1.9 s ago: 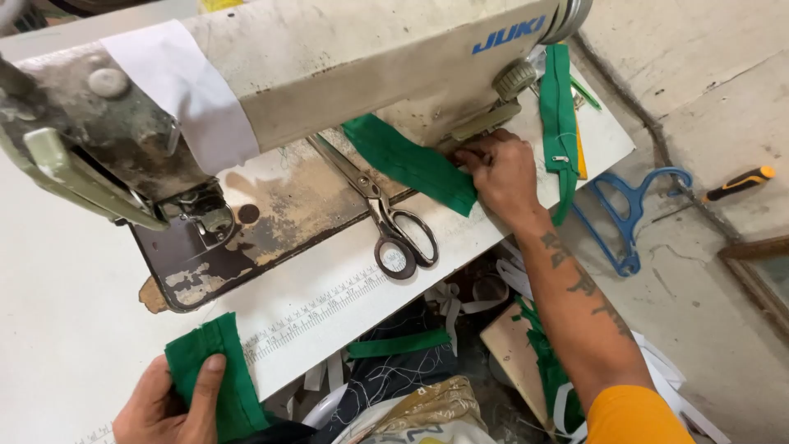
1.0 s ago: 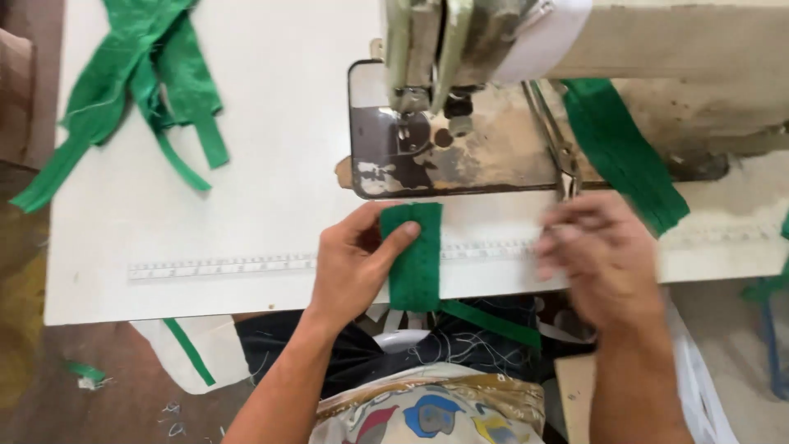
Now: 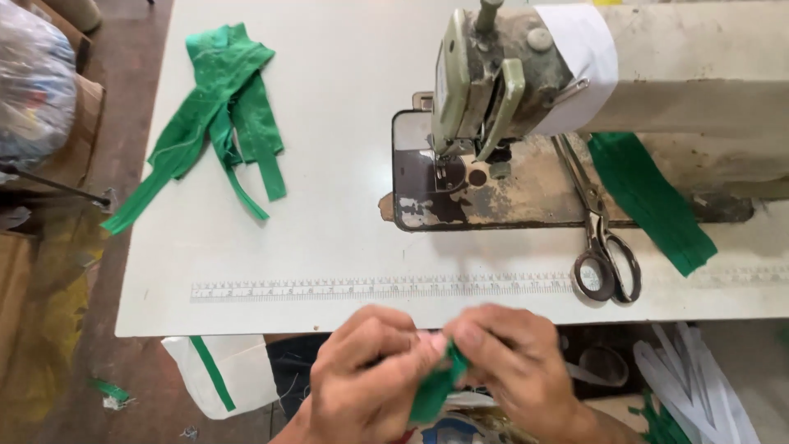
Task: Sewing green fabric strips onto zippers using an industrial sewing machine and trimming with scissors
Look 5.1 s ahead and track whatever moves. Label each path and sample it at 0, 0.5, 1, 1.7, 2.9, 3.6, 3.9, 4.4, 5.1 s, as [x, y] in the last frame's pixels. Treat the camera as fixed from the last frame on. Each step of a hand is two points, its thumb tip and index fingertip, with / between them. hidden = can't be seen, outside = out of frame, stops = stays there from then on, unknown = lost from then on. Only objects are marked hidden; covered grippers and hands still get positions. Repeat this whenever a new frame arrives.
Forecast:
green zipper strip: [438, 382] [394, 288] [407, 288] [398, 289] [427, 280] [421, 286] [423, 290] [426, 291] [420, 307]
small metal zipper slider: hidden hidden hidden hidden [467, 243] [454, 250] [449, 253] [454, 258] [455, 258]
left hand: [431, 363]/[437, 343] [399, 244]/[398, 238] [408, 258]/[414, 248] [401, 243]/[404, 240] [440, 247]/[436, 242] [443, 250]/[439, 247] [446, 255]/[446, 246] [448, 260]/[450, 251] [442, 261]/[440, 265]
right hand: [460, 332]/[443, 352] [457, 195]/[457, 185] [452, 206]/[450, 199] [494, 165]/[502, 150] [469, 252]/[497, 197] [453, 261]/[468, 221] [455, 258]/[453, 246] [458, 261]/[452, 248] [465, 257]/[464, 247]

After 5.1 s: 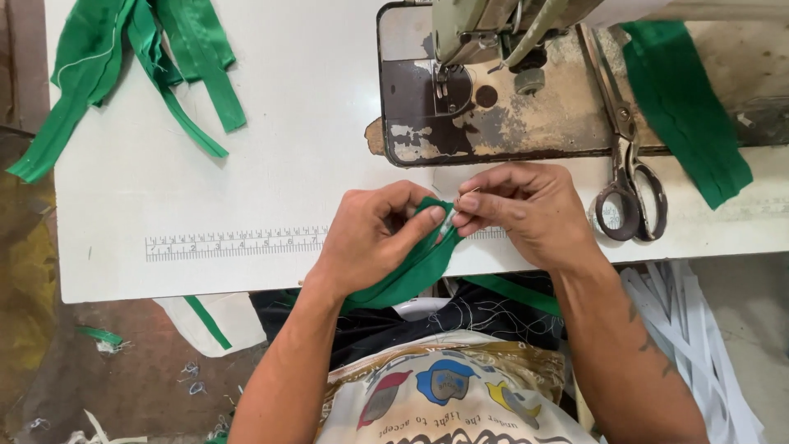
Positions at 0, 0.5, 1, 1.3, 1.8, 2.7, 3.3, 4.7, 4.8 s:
green zipper strip: [414, 265] [418, 266] [420, 264] [421, 263] [443, 258] [458, 273] [464, 289] stops
small metal zipper slider: [454, 203] [459, 198] [456, 197] [457, 198] [467, 237] [436, 288] [442, 297] stops
left hand: [439, 210]/[438, 214] [441, 207]/[440, 219] [443, 208]/[443, 213] [443, 206]/[442, 214] [459, 236]/[456, 222] [422, 283]/[420, 272] [423, 291]/[421, 281] [426, 293]/[422, 286] [427, 294]/[425, 287]
right hand: [465, 202]/[464, 189] [462, 205]/[462, 187] [460, 205]/[464, 190] [457, 208]/[460, 191] [466, 244]/[517, 188] [451, 279]/[455, 262] [447, 291]/[441, 280] [449, 289]/[444, 284] [454, 292]/[446, 283]

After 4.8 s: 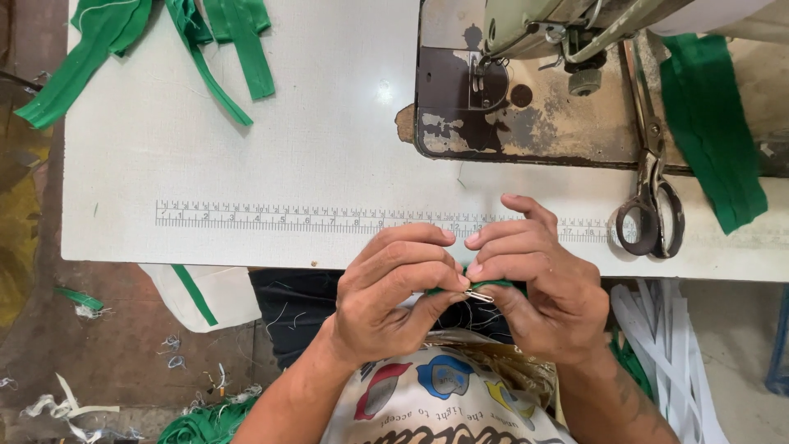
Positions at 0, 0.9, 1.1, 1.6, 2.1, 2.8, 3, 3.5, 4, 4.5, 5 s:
green zipper strip: [493, 285] [469, 276] [458, 276] [457, 271] [465, 268] [477, 265] [479, 268] [476, 279] [471, 286] [474, 281] [456, 282]
small metal zipper slider: [477, 295] [456, 284] [455, 266] [458, 257] [460, 258] [467, 264] [468, 267] [467, 292] [491, 318] [474, 307] [476, 319]
left hand: [460, 286]/[458, 279] [452, 284]/[445, 276] [443, 270]/[443, 265] [442, 267]/[446, 262] [446, 266]/[446, 264] [453, 269]/[451, 269] [454, 271]/[453, 270] [457, 292]/[451, 289] [467, 313]/[462, 308] [468, 304]/[461, 288] [467, 305]/[459, 303]
right hand: [486, 288]/[477, 278] [466, 281]/[464, 272] [469, 277]/[465, 265] [465, 275]/[482, 208] [462, 273]/[482, 207] [469, 271]/[500, 195] [470, 277]/[491, 198] [473, 298]/[515, 228] [510, 301]/[549, 285] [486, 299]/[509, 265] [476, 302]/[520, 259]

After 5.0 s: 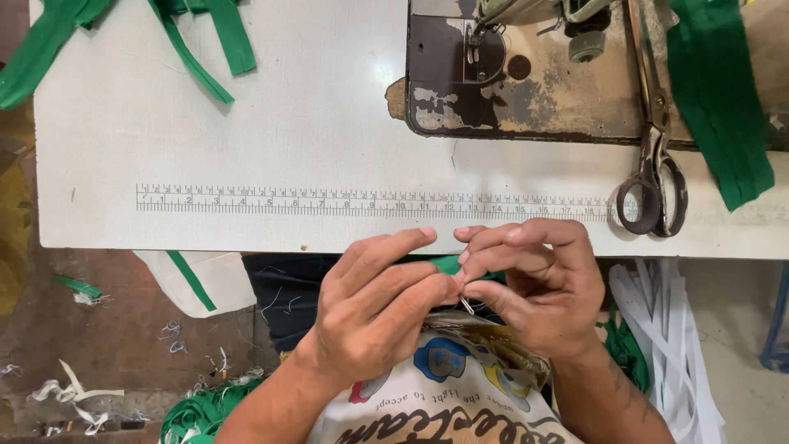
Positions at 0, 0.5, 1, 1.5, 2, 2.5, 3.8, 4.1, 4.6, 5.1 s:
green zipper strip: [446, 265] [449, 260] [444, 267] [455, 251] [427, 184] [431, 237] [432, 243] [425, 272] [461, 300] [395, 156]
small metal zipper slider: [466, 303] [465, 290] [443, 275] hidden hidden hidden hidden hidden hidden [456, 231]
left hand: [456, 289]/[449, 287] [439, 286]/[445, 281] [450, 299]/[437, 259] [417, 249]/[430, 254] [393, 175]/[397, 183] [394, 160]/[394, 177] [427, 200]/[420, 185] [411, 208]/[421, 218] [452, 176]/[456, 172] [286, 30]/[290, 53]
right hand: [467, 285]/[513, 240] [494, 310]/[458, 306] [451, 285]/[449, 298] [431, 272]/[448, 295] [411, 198]/[413, 232] [404, 190]/[417, 217] [421, 205]/[416, 209] [425, 233]/[459, 263] [452, 193]/[470, 237] [454, 234]/[497, 261]

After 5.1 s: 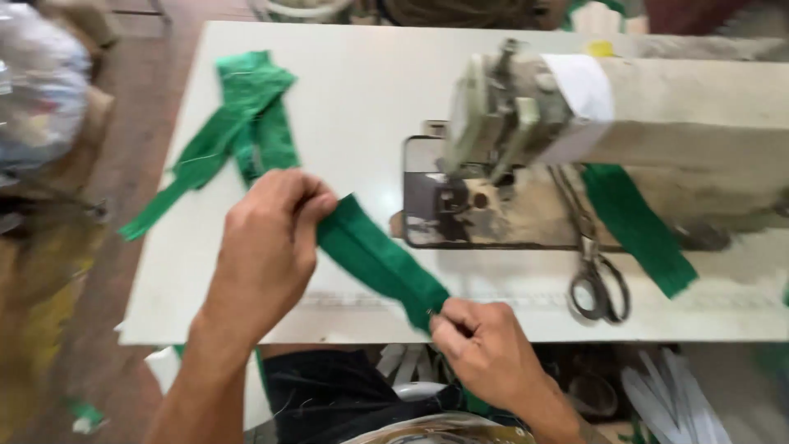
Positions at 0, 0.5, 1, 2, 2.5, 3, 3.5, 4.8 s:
green zipper strip: [385, 263] [414, 291] outside outside stops
green zipper strip: [639, 228] [639, 228] [639, 228] [685, 295] [287, 338] [422, 317] [414, 328] [357, 317]
small metal zipper slider: [433, 316] [416, 290] [546, 284] outside outside hidden hidden hidden
left hand: [323, 197]/[324, 208] [379, 245]/[362, 221] [440, 302]/[428, 253] [492, 383]/[468, 311] [338, 362]/[334, 332] [421, 275]/[418, 265] [427, 282]/[423, 274] [454, 291]/[456, 282]
right hand: [437, 323]/[470, 343] [447, 306]/[465, 274] outside [742, 333]/[781, 316] [661, 285]/[673, 267] [688, 246]/[697, 256] [438, 268]/[429, 274] [488, 275]/[481, 263]

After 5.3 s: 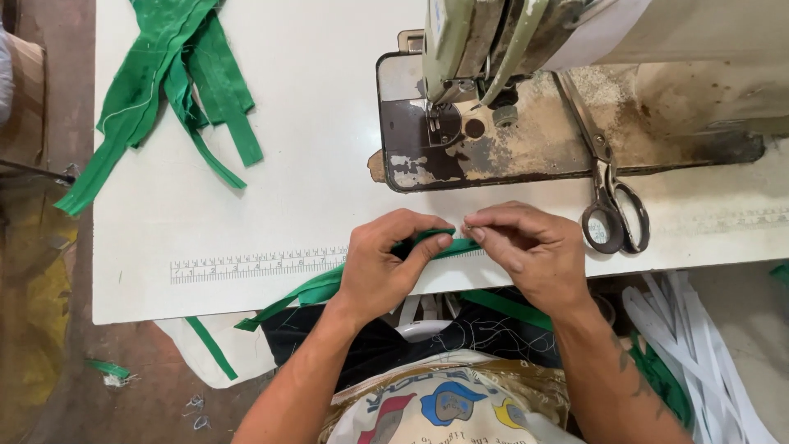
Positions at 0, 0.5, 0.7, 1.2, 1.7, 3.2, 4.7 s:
green zipper strip: [339, 279] [338, 280] [337, 280] [338, 279] [338, 278] [522, 311] [497, 303]
small metal zipper slider: [467, 227] [473, 237] [472, 239] [471, 243] [469, 243] [555, 321] [504, 268]
left hand: [449, 234]/[450, 225] [455, 242]/[454, 233] [454, 243]/[456, 236] [455, 246]/[458, 239] [450, 247]/[455, 241] [512, 297]/[521, 299] [494, 273]/[489, 278]
right hand: [471, 231]/[470, 219] [473, 244]/[480, 216] [473, 244]/[487, 205] [472, 251]/[482, 193] [471, 250]/[480, 191] [553, 328]/[621, 254] [520, 265]/[508, 264]

